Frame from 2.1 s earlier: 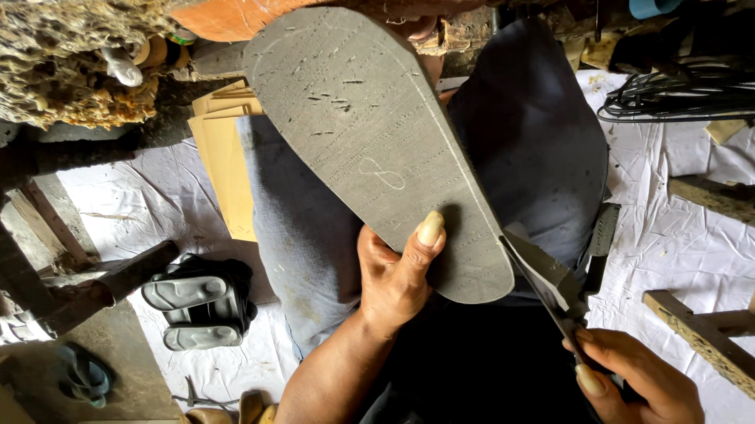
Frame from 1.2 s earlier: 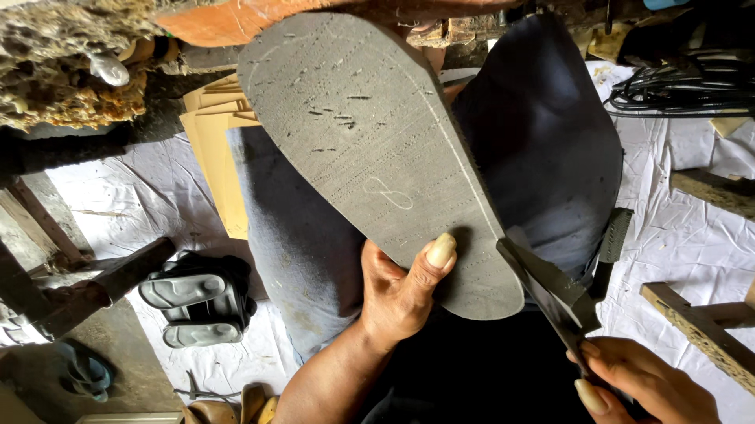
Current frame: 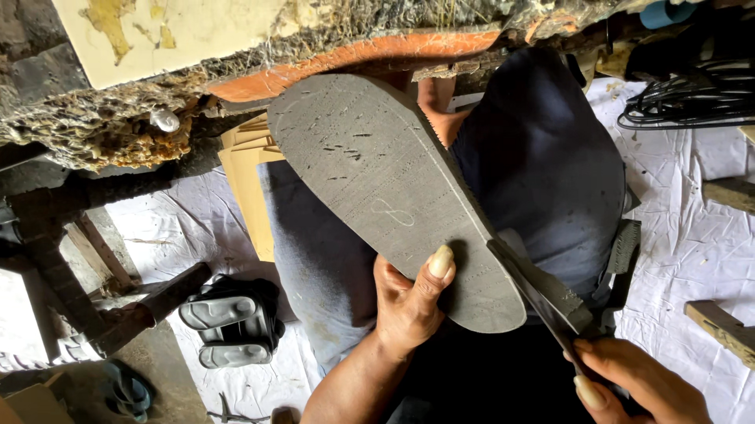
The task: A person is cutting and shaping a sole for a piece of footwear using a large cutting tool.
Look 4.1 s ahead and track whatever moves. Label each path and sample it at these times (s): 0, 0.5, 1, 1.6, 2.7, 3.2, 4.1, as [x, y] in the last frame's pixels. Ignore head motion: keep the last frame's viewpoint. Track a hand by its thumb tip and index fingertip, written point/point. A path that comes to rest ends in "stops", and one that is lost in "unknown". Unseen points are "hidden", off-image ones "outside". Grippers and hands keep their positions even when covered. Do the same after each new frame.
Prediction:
long dark cutting knife: [551, 318] [546, 318] [539, 313] [525, 295] [535, 290] [525, 288] [512, 276]
left hand: [451, 249]/[420, 289] [451, 248]/[418, 289] [454, 250]/[423, 290] [455, 248]/[413, 289] [422, 216]/[406, 229] [422, 222]/[409, 217] [422, 221]/[412, 200]
right hand: [579, 380]/[580, 349] [575, 377]/[572, 344] [574, 372]/[568, 340] [567, 355]/[563, 323] [567, 348]/[567, 318] [559, 336]/[554, 310] [554, 343]/[541, 298]

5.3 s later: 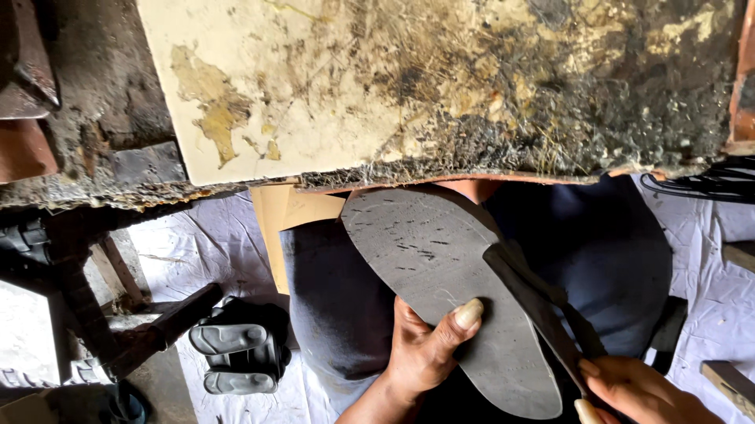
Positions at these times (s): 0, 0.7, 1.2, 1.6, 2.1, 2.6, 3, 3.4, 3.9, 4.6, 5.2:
gray foam sole marked 8: [448, 290] [448, 290] [483, 326] [480, 318] [479, 299] [466, 291] [456, 284] [452, 284] [448, 284] [441, 293] [430, 285]
long dark cutting knife: [552, 332] [551, 311] [590, 342] [580, 328] [582, 323] [587, 323] [582, 321] [585, 319] [595, 322] [568, 317] [582, 327]
left hand: [474, 308]/[468, 292] [472, 304]/[466, 274] [501, 357]/[500, 320] [477, 289]/[466, 255] [472, 278]/[461, 244] [469, 279]/[462, 250] [460, 276]/[459, 251] [455, 275]/[455, 248] [453, 277]/[453, 245] [433, 274]/[446, 258] [428, 268]/[442, 252]
right hand: [589, 391]/[584, 365] [607, 364]/[585, 344] [616, 411]/[615, 380] [615, 412]/[611, 370] [608, 396]/[607, 362] [613, 381]/[621, 363] [622, 385]/[625, 348] [628, 385]/[622, 338] [654, 365]/[635, 341] [591, 378]/[595, 352] [632, 373]/[599, 366]

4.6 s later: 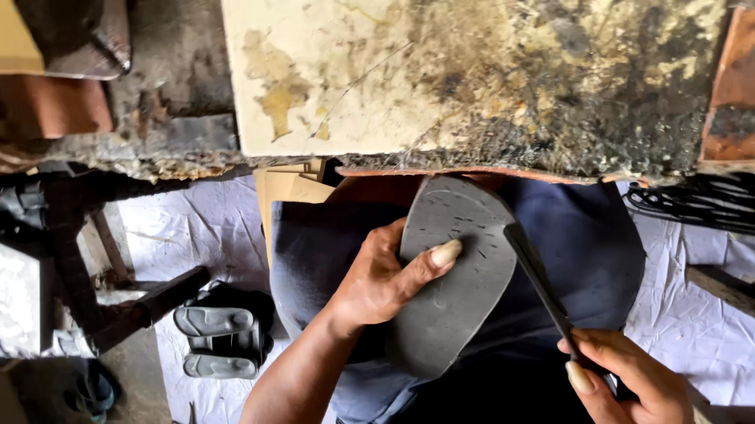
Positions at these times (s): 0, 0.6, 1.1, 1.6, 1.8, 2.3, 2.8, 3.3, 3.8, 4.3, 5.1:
gray foam sole marked 8: [452, 273] [443, 265] [441, 261] [441, 261] [441, 261] [436, 262] [428, 263] [424, 262] [416, 270] [391, 358] [412, 240]
long dark cutting knife: [554, 309] [561, 327] [564, 320] [566, 315] [569, 315] [573, 310] [572, 298] [582, 295] [562, 266] [570, 368] [552, 317]
left hand: [449, 255]/[457, 244] [444, 249]/[454, 239] [445, 250]/[448, 248] [444, 249]/[451, 244] [443, 250]/[455, 242] [440, 254]/[456, 238] [435, 254]/[453, 241] [432, 257]/[446, 244] [424, 267]/[445, 248] outside/[406, 408] [444, 263]/[440, 225]
right hand: [570, 363]/[576, 340] [602, 370]/[573, 362] [608, 356]/[587, 352] [612, 344]/[591, 343] [619, 348]/[594, 346] [620, 336]/[601, 353] [608, 322]/[635, 371] [639, 318]/[646, 358] [624, 334]/[601, 286] outside/[587, 405] [559, 386]/[565, 352]

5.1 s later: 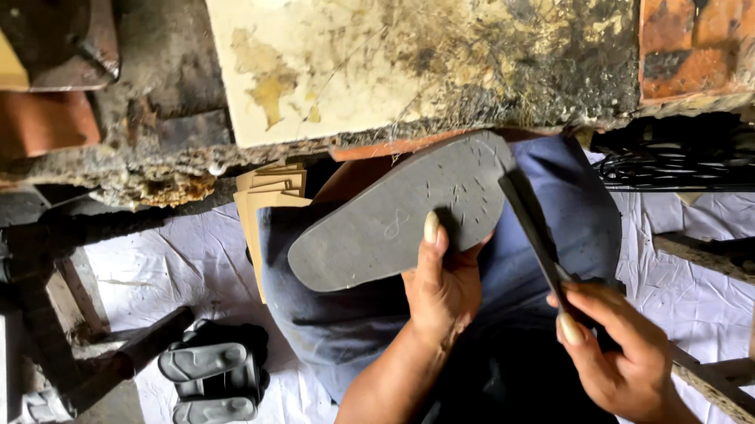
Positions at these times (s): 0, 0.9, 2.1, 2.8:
gray foam sole marked 8: [407, 216] [402, 217] [387, 224] [381, 229]
long dark cutting knife: [546, 261] [550, 251] [566, 253] [573, 253]
left hand: [441, 229]/[430, 199] [435, 228]/[403, 193] [423, 236]/[397, 200] [420, 240]/[402, 210]
right hand: [564, 324]/[564, 290] [566, 304]/[570, 283] [607, 312]/[602, 264] [618, 270]/[672, 322]

